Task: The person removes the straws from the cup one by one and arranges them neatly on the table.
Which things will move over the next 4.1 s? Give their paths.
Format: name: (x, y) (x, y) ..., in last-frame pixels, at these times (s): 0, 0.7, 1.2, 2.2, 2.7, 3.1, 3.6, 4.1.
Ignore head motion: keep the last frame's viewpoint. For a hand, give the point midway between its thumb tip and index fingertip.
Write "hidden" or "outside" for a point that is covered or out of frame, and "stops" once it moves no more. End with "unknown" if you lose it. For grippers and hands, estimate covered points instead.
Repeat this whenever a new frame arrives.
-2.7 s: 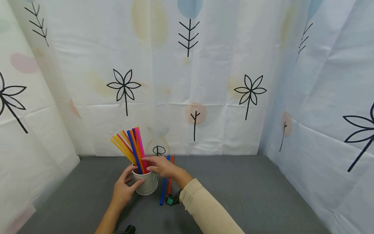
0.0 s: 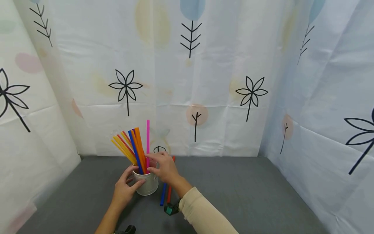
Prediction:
pink straw: (148, 148) (162, 146) (167, 144) (177, 150) (180, 157) (182, 165) (183, 173) (182, 177)
right hand: (144, 163) (153, 156) (160, 148) (173, 150) (176, 156) (179, 164) (180, 172) (178, 177)

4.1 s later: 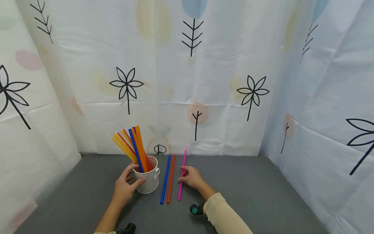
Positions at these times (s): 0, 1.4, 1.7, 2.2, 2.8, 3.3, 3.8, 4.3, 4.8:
pink straw: (182, 175) (182, 177) (182, 177) (180, 177) (177, 178) (176, 178) (176, 179) (176, 182) (176, 182)

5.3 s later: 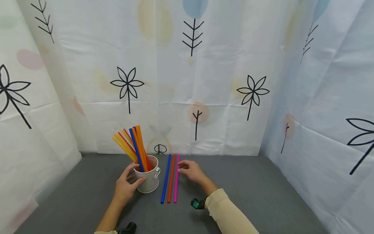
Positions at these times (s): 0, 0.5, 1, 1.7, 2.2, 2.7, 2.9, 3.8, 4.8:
red-orange straw: hidden hidden hidden hidden hidden hidden (147, 151) (147, 150) (164, 144)
right hand: (177, 169) (167, 161) (158, 158) (148, 159) (142, 160) (142, 162) (142, 161) (143, 160) (156, 151)

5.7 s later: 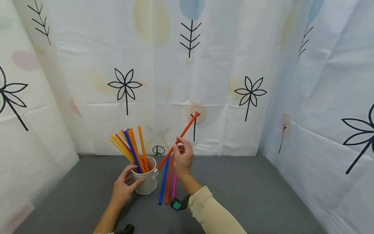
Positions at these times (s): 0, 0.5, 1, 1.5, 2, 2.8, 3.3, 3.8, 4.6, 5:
red-orange straw: (178, 141) (188, 151) (191, 160) (189, 169) (185, 178) (181, 179) stops
right hand: (174, 142) (184, 148) (188, 155) (186, 166) (182, 176) (180, 179) stops

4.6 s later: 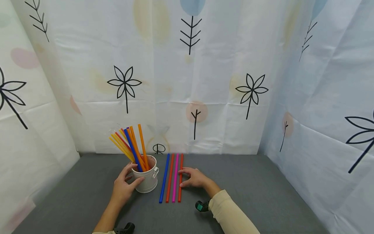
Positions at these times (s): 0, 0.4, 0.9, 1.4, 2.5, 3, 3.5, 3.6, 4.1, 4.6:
right hand: (178, 180) (178, 179) (180, 176) (183, 171) (165, 157) (155, 156) (145, 159) (144, 160) (141, 161) (141, 162)

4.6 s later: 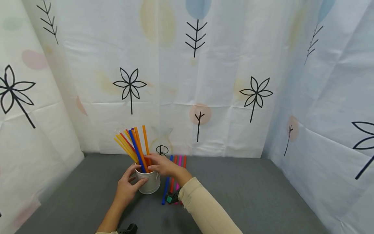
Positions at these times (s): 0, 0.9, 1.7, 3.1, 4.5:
orange straw: (148, 151) (148, 150) (152, 149) (174, 135) (193, 155)
right hand: (144, 162) (145, 162) (147, 161) (168, 140) (188, 152)

